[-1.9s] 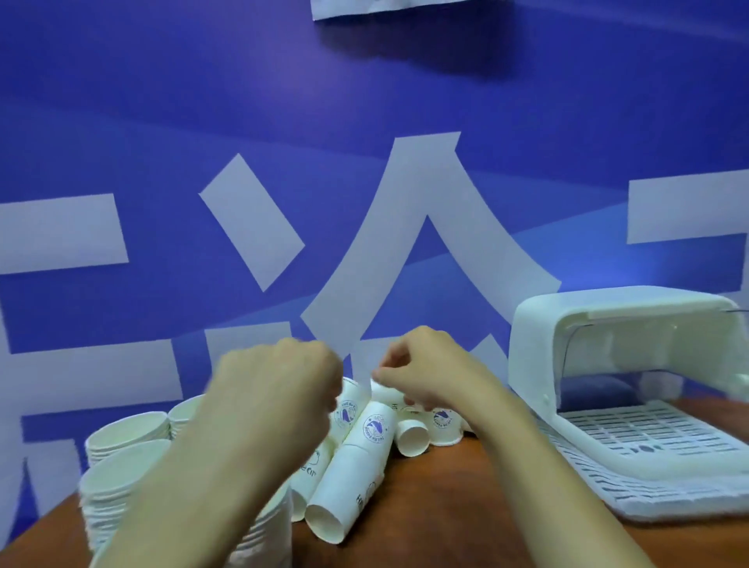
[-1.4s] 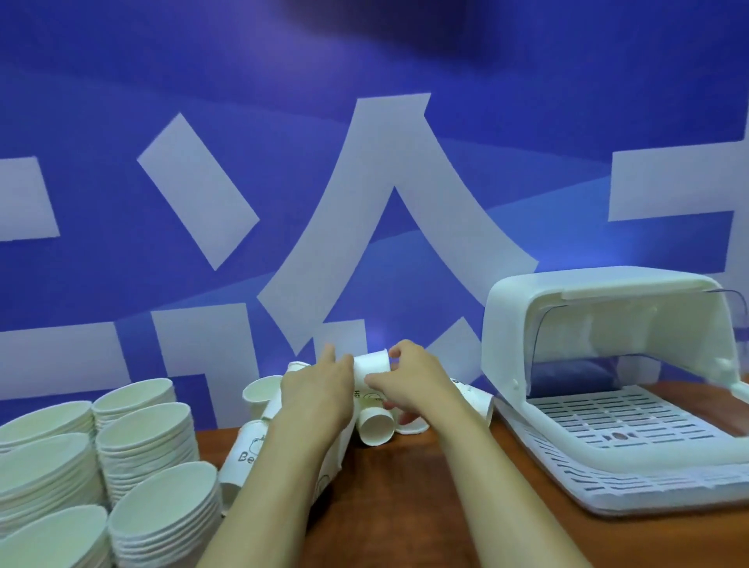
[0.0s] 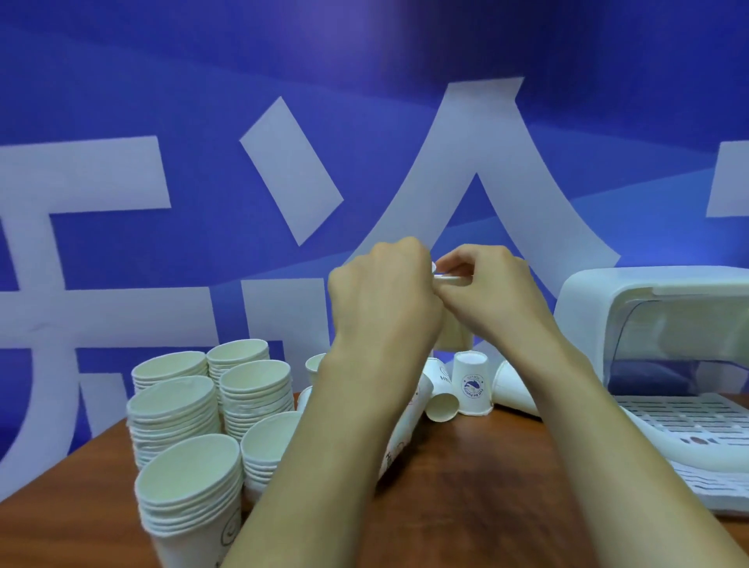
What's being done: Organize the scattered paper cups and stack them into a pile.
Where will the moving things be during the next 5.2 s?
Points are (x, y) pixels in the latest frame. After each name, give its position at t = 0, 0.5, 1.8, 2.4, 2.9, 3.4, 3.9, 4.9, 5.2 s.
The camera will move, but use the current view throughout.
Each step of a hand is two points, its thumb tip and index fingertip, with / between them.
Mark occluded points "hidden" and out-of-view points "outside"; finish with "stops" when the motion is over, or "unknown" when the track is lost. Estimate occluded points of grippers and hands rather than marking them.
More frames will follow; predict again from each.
white paper cup with whale logo: hidden (200, 362) (185, 487) (186, 489) hidden hidden hidden hidden hidden
white paper cup with black lettering: (452, 316) (334, 356) (270, 450) (273, 450) hidden hidden hidden hidden hidden
white paper cup with HELLO print: (440, 398) (440, 398) (440, 398) (440, 398) (440, 398) (444, 396) (448, 393) (448, 430) (445, 430)
white paper cup with whale logo: (472, 382) (472, 382) (472, 382) (472, 382) (472, 382) (472, 382) (474, 382) (491, 430) (480, 409)
left hand: (404, 275)/(406, 281) (231, 328)/(216, 339) (222, 472)/(208, 469) (211, 486)/(201, 486) (378, 385)/(340, 383) (457, 376)/(456, 361) (444, 394)/(440, 395) (460, 386)/(453, 376) (452, 385)/(452, 372)
right hand: (432, 279)/(433, 268) (323, 314)/(314, 306) (251, 441)/(265, 442) (255, 465)/(272, 463) (378, 331)/(382, 335) (496, 353)/(482, 326) (476, 378)/(474, 373) (479, 407)/(476, 380) (482, 397)/(476, 390)

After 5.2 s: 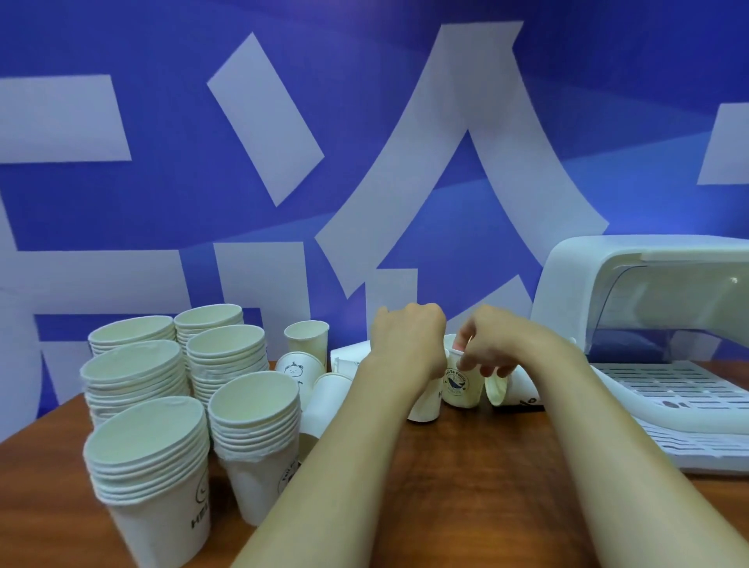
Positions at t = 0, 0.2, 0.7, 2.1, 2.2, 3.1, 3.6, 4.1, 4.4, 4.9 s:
white paper cup with HELLO print: (426, 396) (428, 390) (440, 318) (120, 389) (126, 404) (142, 435) hidden hidden hidden hidden
white paper cup with whale logo: (462, 375) (462, 369) (468, 294) (213, 360) (214, 368) (238, 392) hidden hidden hidden hidden
white paper cup with percent sign: (515, 388) (515, 388) (515, 388) (515, 388) (515, 388) (515, 388) (515, 388) (510, 377) (508, 370) (492, 374)
left hand: (434, 351)/(435, 338) (432, 340)/(433, 332) (431, 272)/(428, 275) (149, 351)/(130, 349) (155, 371)/(139, 369) (209, 415)/(196, 383) (417, 339)/(426, 323) (381, 344)/(394, 349) (372, 339)/(386, 338) (360, 343)/(372, 339)
right hand: (464, 364)/(458, 356) (466, 354)/(462, 350) (468, 277)/(459, 274) (232, 330)/(240, 348) (232, 333)/(239, 352) (215, 386)/(235, 381) (509, 360)/(478, 354) (501, 366)/(485, 365) (487, 347)/(468, 339) (482, 354)/(470, 349)

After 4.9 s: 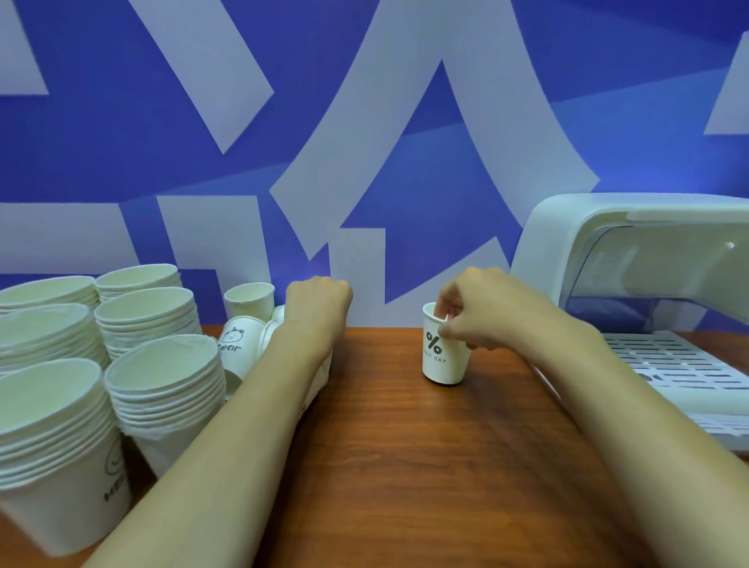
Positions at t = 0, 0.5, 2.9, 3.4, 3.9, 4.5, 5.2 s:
white paper cup with whale logo: (323, 365) (377, 294) outside outside (56, 396) hidden hidden
white paper cup with percent sign: (446, 345) (446, 342) outside outside outside hidden hidden
white paper cup with small print: (295, 332) (295, 332) (295, 332) (295, 332) (295, 332) (295, 332) (277, 347)
left hand: (319, 308)/(334, 305) (352, 279)/(369, 274) outside unknown
right hand: (445, 323)/(434, 317) (450, 339)/(445, 330) (95, 230)/(143, 239) (59, 330)/(111, 336) (88, 374)/(124, 374) (273, 290)/(272, 302) (275, 327)/(277, 318)

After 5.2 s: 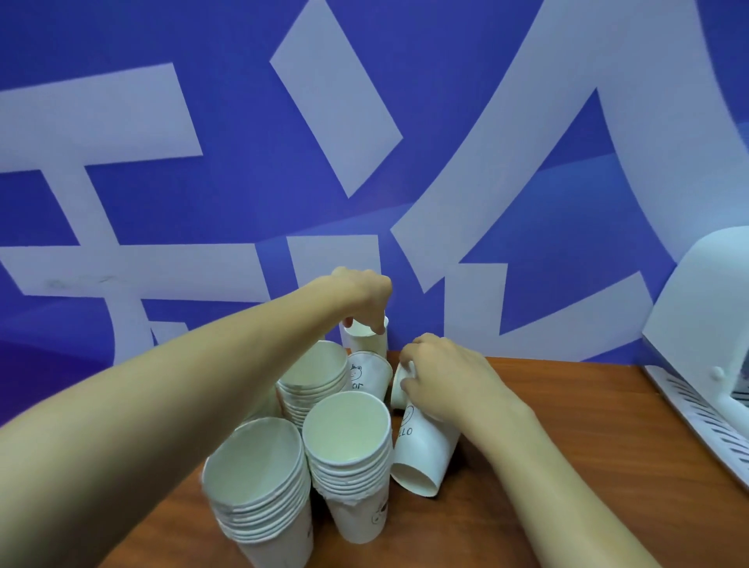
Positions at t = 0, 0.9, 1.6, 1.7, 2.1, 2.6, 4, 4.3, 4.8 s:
white paper cup with whale logo: (365, 336) (382, 324) (308, 305) (276, 328) (214, 432) (259, 462) hidden hidden hidden
white paper cup with small print: (404, 386) hidden (418, 311) (391, 317) (325, 381) (331, 426) hidden hidden hidden
white paper cup with Bear print: (369, 376) (369, 376) (369, 376) (369, 376) (369, 376) (369, 376) (369, 376) (374, 392) (385, 380)
white paper cup with HELLO print: (424, 451) (424, 451) (424, 451) (424, 451) (424, 451) (424, 451) (424, 451) (428, 446) (426, 424)
left hand: (382, 328)/(368, 314) (372, 307)/(372, 306) (309, 269)/(315, 268) (275, 299)/(281, 296) (215, 401)/(231, 387) (283, 470)/(269, 456) (404, 331)/(392, 328) (393, 384)/(385, 356) (397, 361)/(391, 354)
right hand: (406, 372)/(403, 359) (461, 359)/(441, 363) (432, 285)/(427, 292) (403, 298)/(396, 300) (333, 374)/(335, 371) (324, 428)/(336, 434) (431, 394)/(446, 383) (424, 408)/(450, 397) (419, 398)/(427, 385)

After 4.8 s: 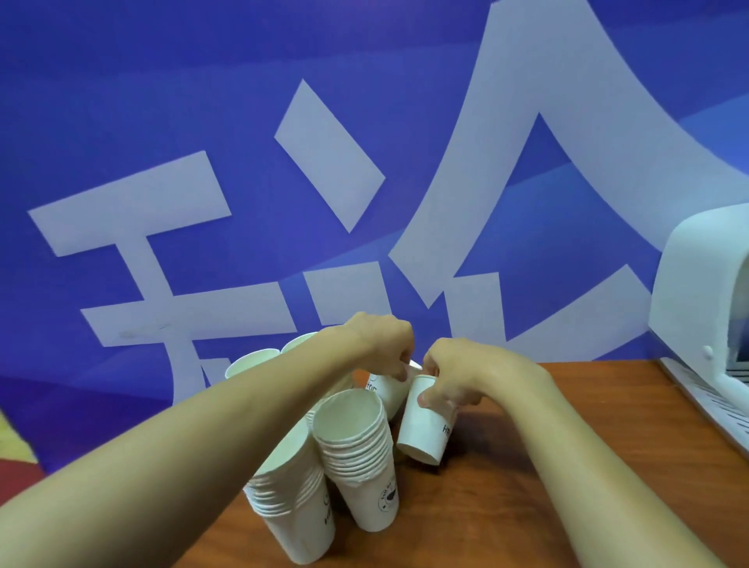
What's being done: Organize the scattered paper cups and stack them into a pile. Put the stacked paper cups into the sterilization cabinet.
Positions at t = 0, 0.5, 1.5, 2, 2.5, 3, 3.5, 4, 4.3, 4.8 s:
white paper cup with Bear print: (392, 386) (372, 309) (237, 425) (267, 457) (264, 458) hidden hidden hidden hidden hidden
white paper cup with HELLO print: (428, 422) (431, 360) (332, 374) (337, 416) (342, 425) hidden hidden hidden hidden hidden
stack of white paper cups: (293, 498) (293, 498) (293, 498) (293, 498) (293, 498) (293, 498) (292, 488) (297, 490) (335, 483) outside
stack of white paper cups: (358, 459) (358, 459) (358, 459) (358, 459) (358, 459) (358, 459) (359, 463) (363, 479) (408, 494) outside
left hand: (405, 370)/(399, 364) (382, 287)/(377, 289) (244, 404)/(243, 407) (285, 449)/(269, 471) (287, 456)/(278, 479) (275, 490)/(265, 442) (294, 503)/(264, 484) (296, 532)/(264, 497) (344, 525)/(307, 484) outside/(730, 348)
right hand: (422, 399)/(431, 389) (433, 332)/(423, 333) (329, 342)/(334, 343) (329, 416)/(336, 424) (332, 435)/(344, 443) (334, 437)/(357, 392) (356, 436)/(355, 411) (358, 422)/(352, 428) (397, 455)/(386, 447) outside

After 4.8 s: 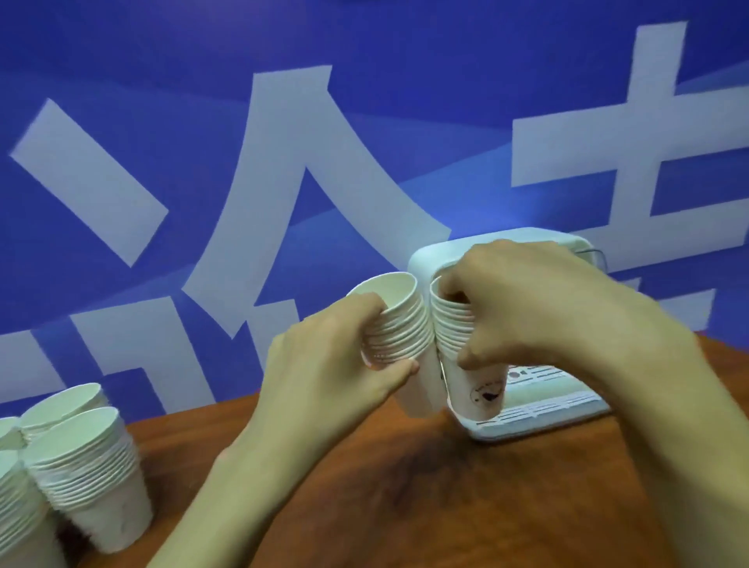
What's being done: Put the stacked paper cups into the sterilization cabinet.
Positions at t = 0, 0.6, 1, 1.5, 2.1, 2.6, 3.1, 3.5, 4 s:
stack of white paper cups: (401, 344) (490, 315) (473, 348) (478, 335) (472, 329) (474, 328) (451, 322) (451, 322) hidden
stack of white paper cups: (470, 349) (527, 309) (509, 341) (508, 328) (507, 327) (507, 326) (509, 335) (509, 335) hidden
left hand: (416, 367)/(371, 346) (495, 338)/(471, 317) (487, 352)/(474, 332) (479, 338)/(476, 325) (456, 339)/(468, 320) (458, 334)/(472, 315) (489, 320)/(484, 302) (322, 356)/(304, 361) (9, 392)/outside
right hand: (472, 347)/(482, 318) (544, 331)/(541, 310) (523, 339)/(506, 318) (527, 315)/(514, 315) (532, 307)/(510, 305) (532, 308)/(510, 305) (524, 298)/(504, 274) (435, 302)/(439, 300) outside/(13, 400)

